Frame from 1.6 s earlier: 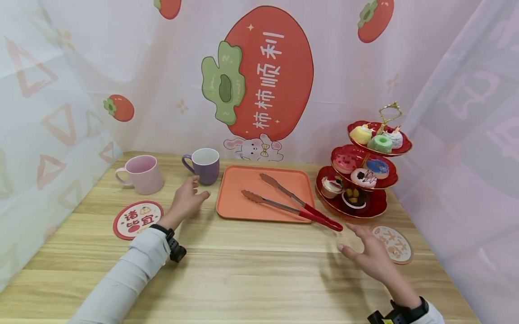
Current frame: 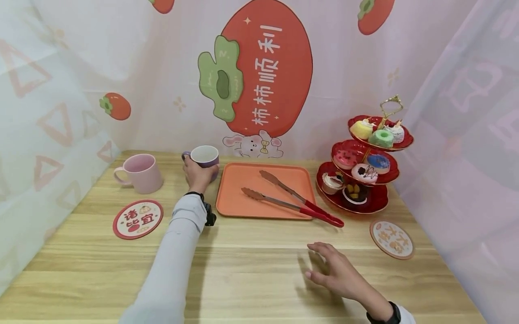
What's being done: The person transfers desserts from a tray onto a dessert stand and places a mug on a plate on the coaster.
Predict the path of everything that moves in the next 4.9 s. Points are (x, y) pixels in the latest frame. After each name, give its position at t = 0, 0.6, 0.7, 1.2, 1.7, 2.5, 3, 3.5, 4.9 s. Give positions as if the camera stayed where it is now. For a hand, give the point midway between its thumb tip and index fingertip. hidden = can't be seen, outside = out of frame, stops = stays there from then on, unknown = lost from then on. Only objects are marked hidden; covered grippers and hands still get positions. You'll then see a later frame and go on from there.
purple mug: (205, 162) (205, 162) (205, 162) (204, 161) (208, 166) (224, 188) (242, 203) (263, 221) (281, 242)
left hand: (197, 159) (200, 160) (199, 159) (198, 156) (201, 165) (215, 187) (235, 202) (256, 222) (272, 242)
right hand: (303, 261) (302, 262) (301, 261) (303, 262) (302, 259) (301, 252) (295, 250) (288, 246) (278, 248)

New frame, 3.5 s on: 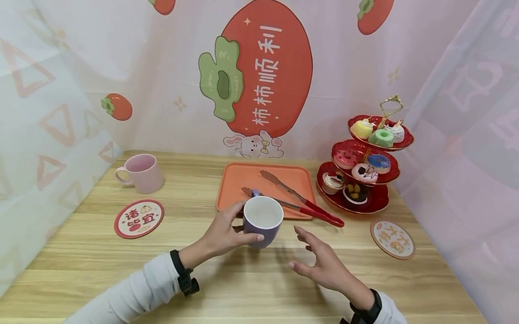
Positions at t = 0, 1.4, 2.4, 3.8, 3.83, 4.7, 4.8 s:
purple mug: (263, 221) (280, 241) (317, 234) (393, 229) (394, 228) (407, 227) (407, 227)
left hand: (255, 221) (271, 241) (250, 226) (222, 220) (222, 220) (218, 221) (218, 221)
right hand: (288, 246) (277, 247) (314, 237) (389, 228) (391, 228) (409, 228) (410, 228)

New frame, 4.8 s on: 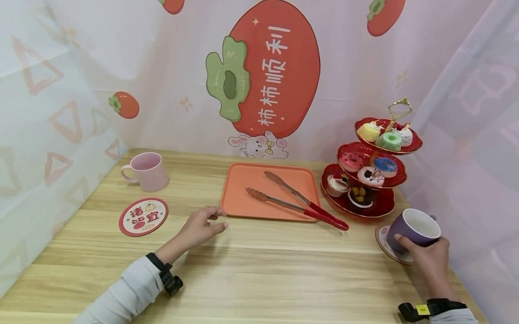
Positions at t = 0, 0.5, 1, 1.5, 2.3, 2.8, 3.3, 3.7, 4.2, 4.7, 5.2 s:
left hand: (222, 221) (223, 221) (217, 217) (199, 209) (166, 204) (150, 211) (143, 211) (139, 207) (131, 202) (131, 200) (139, 194)
right hand: (416, 233) (417, 236) (421, 232) (385, 226) (327, 238) (311, 259) (301, 264) stops

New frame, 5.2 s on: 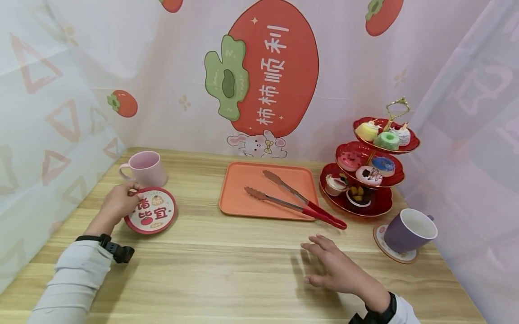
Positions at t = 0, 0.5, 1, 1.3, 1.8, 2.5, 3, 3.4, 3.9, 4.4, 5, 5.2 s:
red-rimmed round coaster: (150, 211) (177, 211) (208, 219) (222, 224) (242, 232) (261, 243) (265, 245) (267, 244) (289, 245) (309, 248) (335, 250) (344, 252)
left hand: (137, 193) (162, 195) (192, 204) (204, 211) (222, 222) (239, 233) (243, 236) (244, 238) (232, 236) (215, 226) (195, 216) (186, 211)
right hand: (299, 264) (298, 263) (296, 263) (295, 263) (288, 253) (283, 245) (284, 247) (286, 247) (307, 247) (328, 251) (353, 254) (361, 257)

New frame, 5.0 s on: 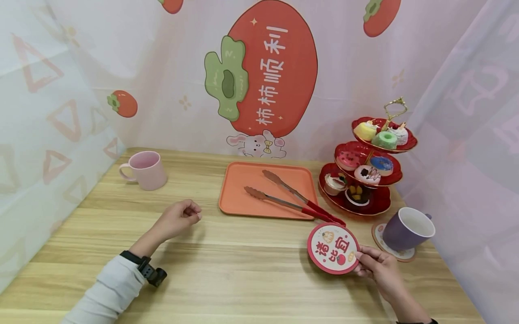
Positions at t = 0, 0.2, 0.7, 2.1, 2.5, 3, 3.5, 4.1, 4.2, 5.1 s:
red-rimmed round coaster: (334, 248) (342, 251) (353, 254) stops
left hand: (195, 215) (186, 210) (168, 202) (155, 193) (143, 184) (140, 179) (139, 173) stops
right hand: (352, 252) (359, 255) (374, 257) (360, 256) (336, 259) (308, 268) (294, 279) (290, 283) stops

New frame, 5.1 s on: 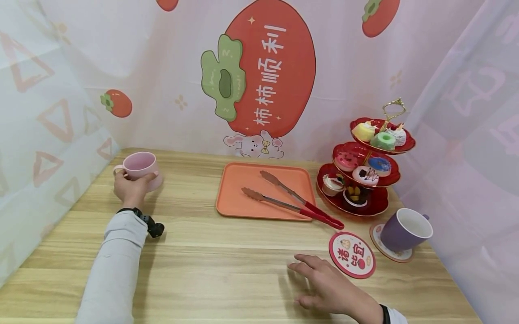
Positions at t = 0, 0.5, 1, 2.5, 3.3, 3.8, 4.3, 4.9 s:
pink mug: (143, 171) (142, 170) (149, 171) (197, 185) (228, 202) (247, 217) (263, 232) (276, 246)
left hand: (136, 170) (136, 170) (144, 169) (190, 185) (219, 203) (238, 218) (254, 233) (267, 246)
right hand: (288, 286) (289, 284) (289, 284) (288, 279) (287, 270) (283, 262) (281, 253) (276, 252)

